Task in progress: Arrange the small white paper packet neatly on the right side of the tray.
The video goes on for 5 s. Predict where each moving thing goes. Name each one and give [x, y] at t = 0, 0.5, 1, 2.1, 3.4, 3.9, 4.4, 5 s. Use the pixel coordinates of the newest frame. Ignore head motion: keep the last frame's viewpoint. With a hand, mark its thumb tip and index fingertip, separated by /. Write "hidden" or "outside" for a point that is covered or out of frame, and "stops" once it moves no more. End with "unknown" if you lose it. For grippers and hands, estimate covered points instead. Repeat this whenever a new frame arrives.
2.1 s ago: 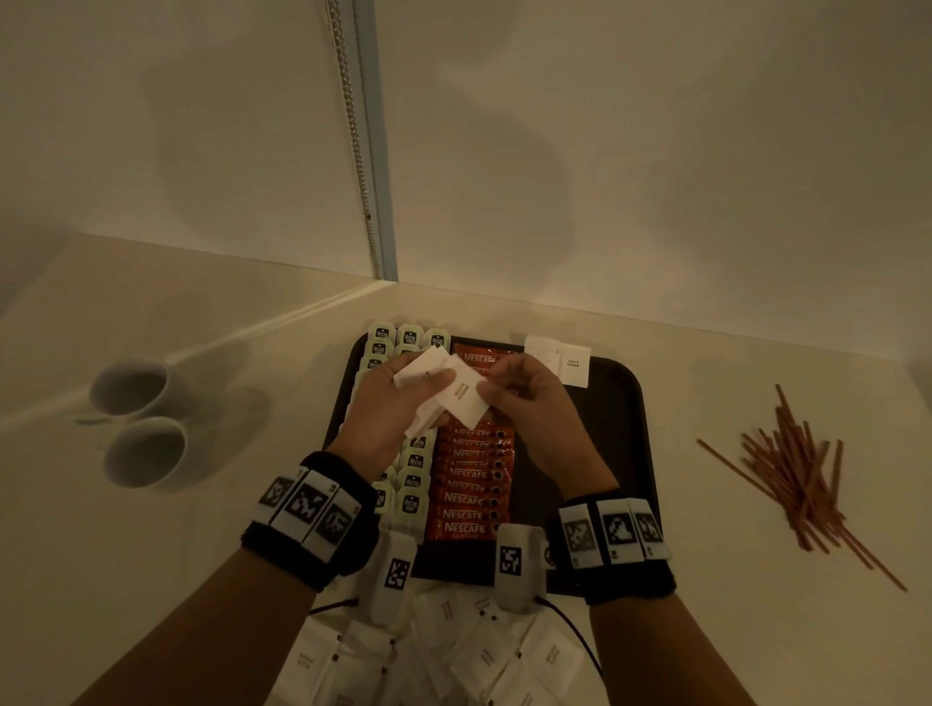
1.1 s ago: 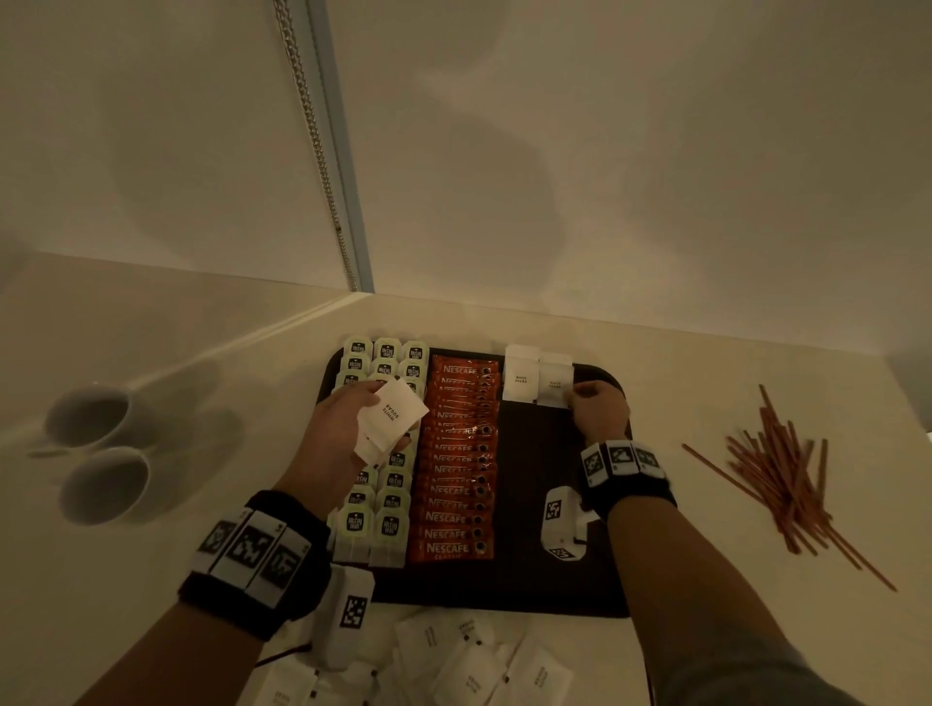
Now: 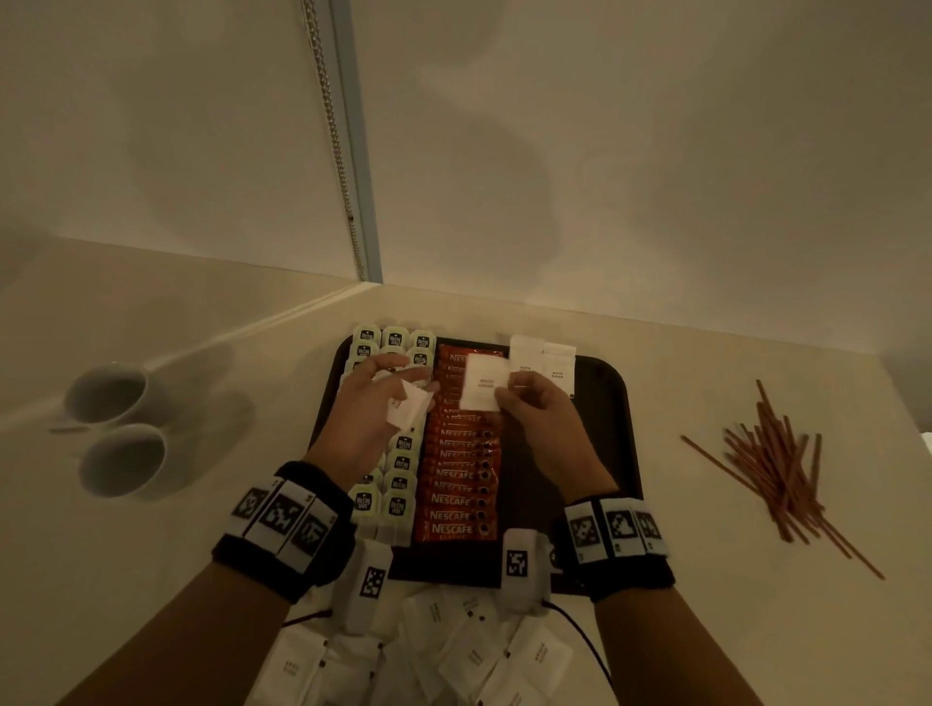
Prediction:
white sugar packet: [485, 381] [526, 384] [524, 377] hidden hidden hidden hidden hidden
white sugar packet: [409, 406] [399, 397] [421, 397] [512, 383] [556, 392] stops
left hand: [411, 388]/[413, 362] [397, 387]/[400, 372] [410, 392]/[414, 378] [419, 378]/[424, 371] [157, 660]/[184, 653] outside outside [375, 498]/[407, 454]
right hand: [502, 393]/[498, 386] [539, 389]/[544, 384] [536, 381]/[546, 382] [528, 391]/[525, 385] [483, 704]/[462, 609] [476, 667]/[407, 606] [447, 659]/[420, 620] [434, 491]/[418, 466]

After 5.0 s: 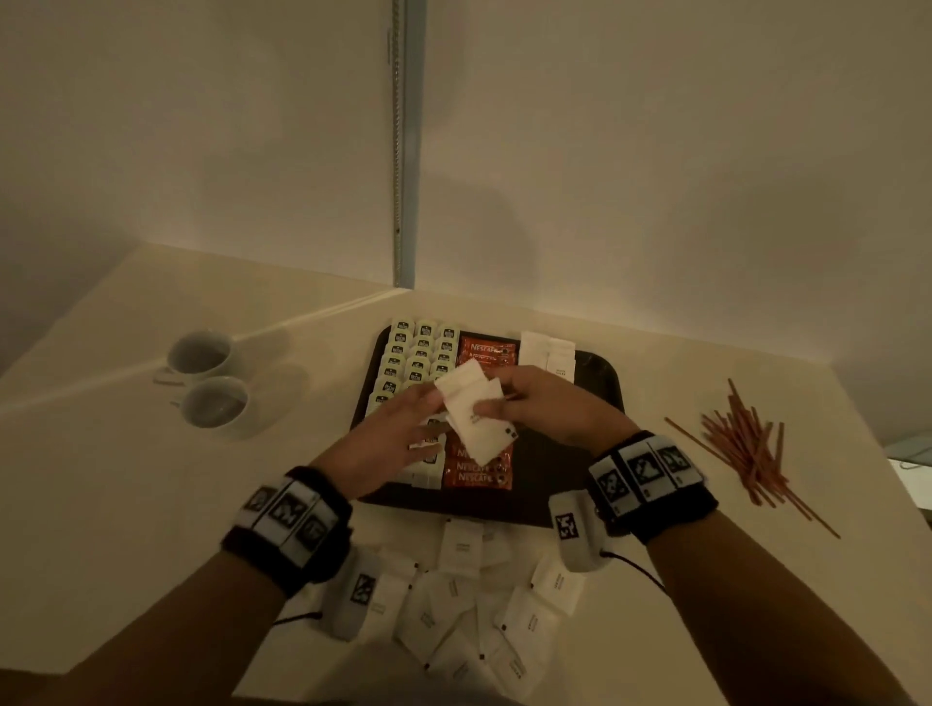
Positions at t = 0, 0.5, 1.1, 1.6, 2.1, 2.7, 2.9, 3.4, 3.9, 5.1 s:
white sugar packet: hidden hidden [509, 326] [543, 336] [540, 376] [530, 371] [530, 373] [539, 341] stops
white sugar packet: hidden hidden [473, 368] [456, 374] [432, 356] [431, 350] [433, 348] [456, 339] [511, 354] [558, 375]
white sugar packet: [475, 410] [472, 358] hidden hidden hidden hidden hidden hidden hidden hidden
left hand: [442, 388]/[451, 387] [462, 317]/[488, 309] [485, 316]/[499, 333] [456, 356]/[467, 352] [417, 364]/[429, 344] [408, 348]/[429, 339] [409, 348]/[433, 338] [442, 340]/[449, 328] [425, 337]/[440, 334] [425, 356]/[435, 342]
right hand: [476, 404]/[462, 392] [470, 341]/[494, 320] [491, 343]/[511, 326] [553, 339]/[546, 332] [547, 383]/[555, 381] [542, 379]/[552, 379] [541, 381]/[551, 380] [470, 345]/[472, 344] [521, 369]/[512, 365] [571, 386]/[578, 387]

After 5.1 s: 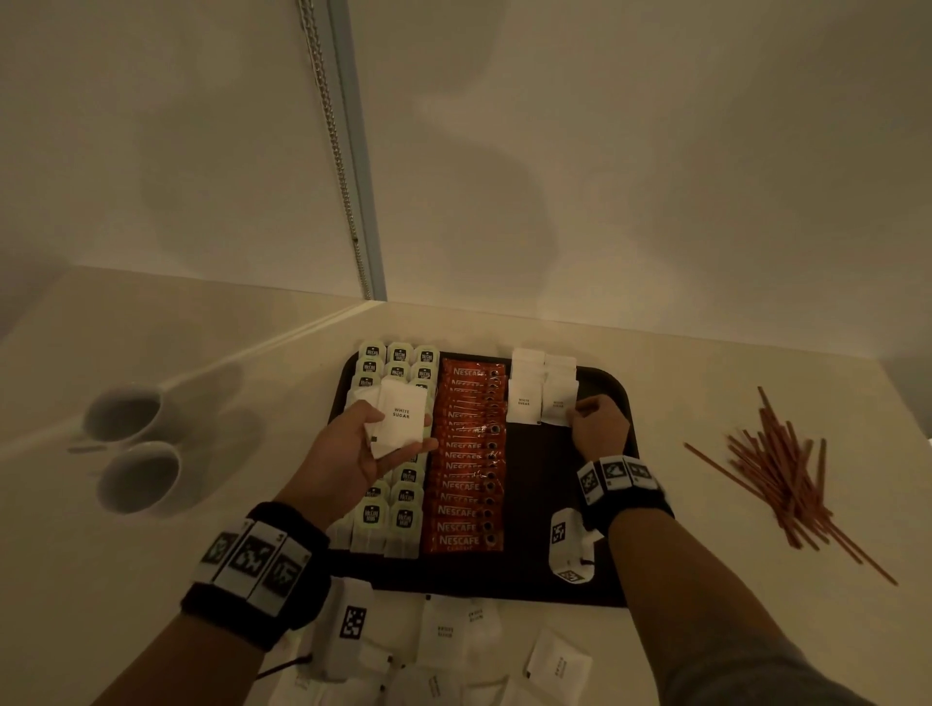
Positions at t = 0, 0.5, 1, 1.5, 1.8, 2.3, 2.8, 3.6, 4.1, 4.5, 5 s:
white sugar packet: [402, 413] [440, 407] [533, 423] [523, 410] [523, 410] [523, 412] [523, 412] [523, 412] hidden hidden hidden
white sugar packet: hidden [400, 399] [391, 424] [387, 424] [391, 421] [411, 413] [517, 406] [560, 413] stops
white sugar packet: hidden hidden hidden hidden hidden hidden [422, 412] [417, 409] [440, 404] [511, 419] [526, 423]
left hand: [386, 412]/[401, 388] [422, 409]/[428, 387] [389, 417]/[406, 399] [373, 411]/[401, 401] [380, 410]/[407, 394] [417, 398]/[421, 392] [414, 409]/[422, 398] [394, 411]/[404, 395] [426, 416]/[427, 392] [390, 411]/[402, 399] [387, 412]/[400, 398]
right hand: [574, 410]/[582, 409] [447, 406]/[447, 409] [548, 425]/[554, 418] [539, 412]/[546, 408] [537, 409]/[546, 407] [430, 422]/[437, 413] [530, 411]/[523, 407] [574, 411]/[579, 416] [463, 397]/[465, 401] [519, 426]/[526, 423] [541, 428]/[547, 423]

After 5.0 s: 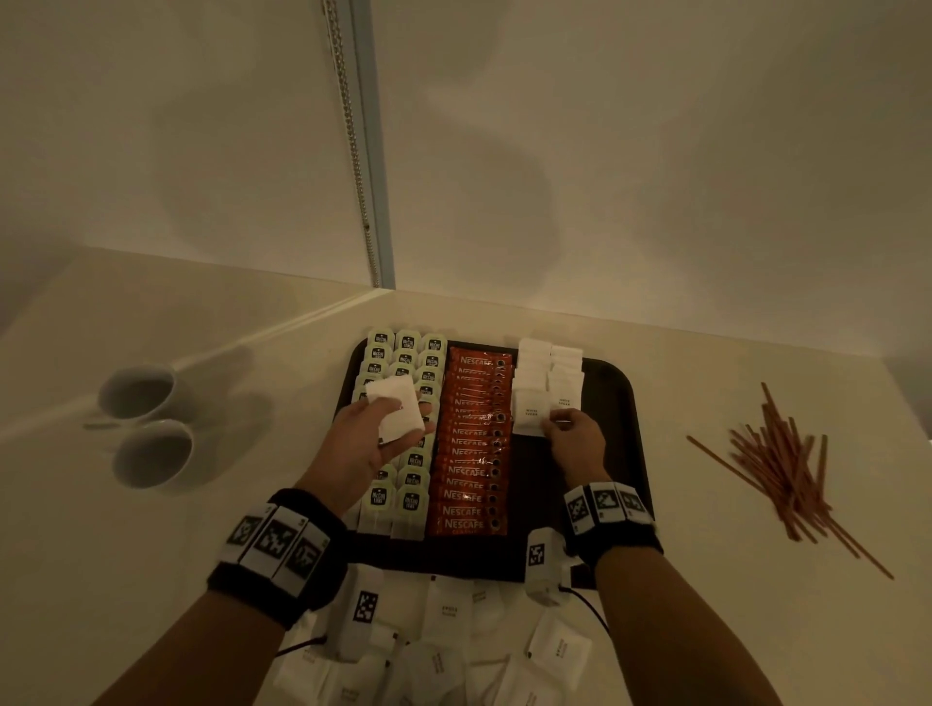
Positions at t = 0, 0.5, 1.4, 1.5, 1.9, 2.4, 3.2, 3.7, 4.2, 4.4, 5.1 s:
white sugar packet: [395, 408] [402, 406] [575, 419] [571, 417] [564, 414] [564, 416] [564, 416] [564, 416] [564, 416] [564, 416] hidden
white sugar packet: hidden hidden hidden hidden hidden hidden hidden [503, 665] [439, 497] [436, 454] hidden
left hand: [396, 396]/[409, 383] [394, 399]/[408, 381] [282, 508]/[301, 503] [251, 532]/[271, 527] [199, 577]/[223, 572] [172, 639]/[201, 634] [132, 688]/[161, 686] [140, 684]/[169, 682] [473, 476]/[480, 458] [439, 403]/[479, 418] [454, 393]/[463, 393]
right hand: [546, 418]/[552, 413] [541, 412]/[548, 413] [591, 422]/[588, 423] [588, 421]/[585, 423] [582, 415]/[588, 421] outside/[529, 614] outside/[473, 639] [499, 704]/[499, 627] [432, 518]/[429, 449] [425, 500]/[435, 396] [481, 410]/[480, 392]

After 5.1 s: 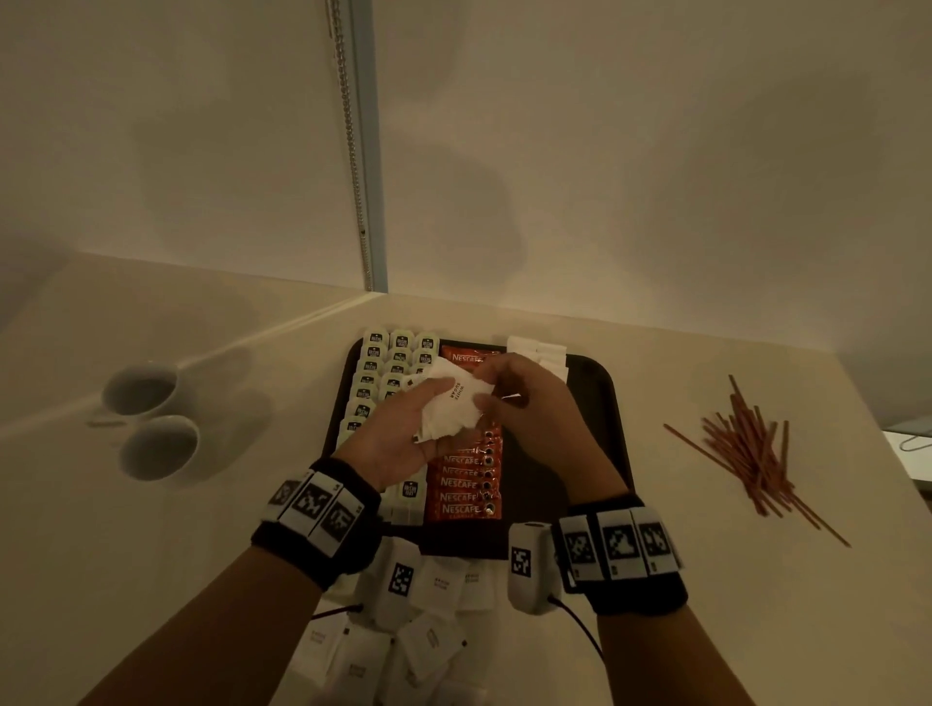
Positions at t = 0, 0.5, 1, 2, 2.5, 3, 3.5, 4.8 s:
white sugar packet: [456, 393] [489, 409] [499, 414] [518, 411] [511, 412] hidden hidden hidden
white sugar packet: hidden [439, 397] [432, 418] [393, 398] [406, 392] [455, 396] [491, 403] [556, 407]
white sugar packet: hidden hidden hidden hidden hidden [402, 394] [415, 406] [437, 402]
left hand: [453, 379]/[461, 380] [476, 419]/[475, 388] [440, 402]/[452, 383] [377, 391]/[402, 372] [392, 388]/[404, 371] [436, 399]/[432, 373] [424, 387]/[434, 371] [424, 387]/[430, 378]
right hand: [478, 394]/[477, 377] [501, 379]/[502, 360] [508, 421]/[511, 411] [531, 416]/[540, 412] [507, 386]/[510, 386] [469, 388]/[471, 370] [500, 410]/[499, 401] [463, 374]/[466, 372]

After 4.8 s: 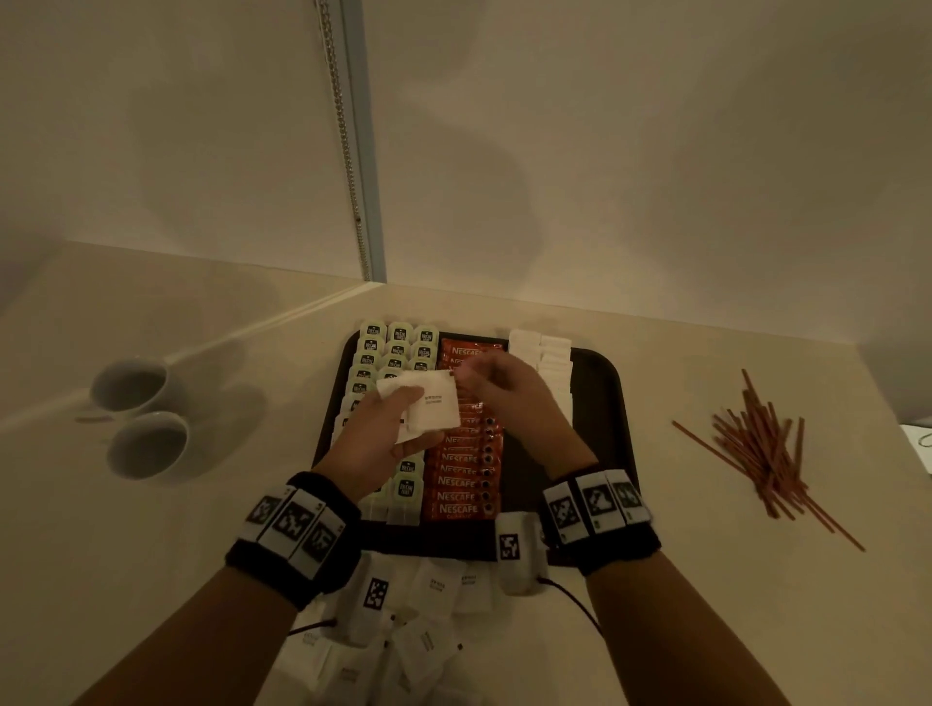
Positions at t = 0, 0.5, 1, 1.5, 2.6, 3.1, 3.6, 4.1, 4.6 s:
white sugar packet: [433, 400] [465, 420] [513, 385] [528, 420] hidden hidden [519, 416] [519, 416] hidden
white sugar packet: hidden [405, 395] [408, 426] [381, 420] [429, 406] [533, 408] [558, 423] [553, 420] [553, 418]
white sugar packet: hidden hidden hidden hidden [404, 417] [412, 407] [407, 408] [416, 404] [506, 413]
left hand: [418, 385]/[425, 375] [447, 401]/[446, 385] [422, 385]/[436, 396] [364, 372]/[412, 406] [418, 377]/[430, 380] [409, 394]/[422, 380] [394, 391]/[410, 383] [410, 401]/[419, 387] [412, 415]/[422, 414]
right hand: [459, 371]/[463, 369] [455, 415]/[456, 399] [518, 396]/[518, 386] [540, 424]/[546, 417] [441, 401]/[453, 392] [540, 414]/[551, 410] [572, 429]/[575, 423] [555, 407]/[564, 408] [508, 418]/[517, 411]

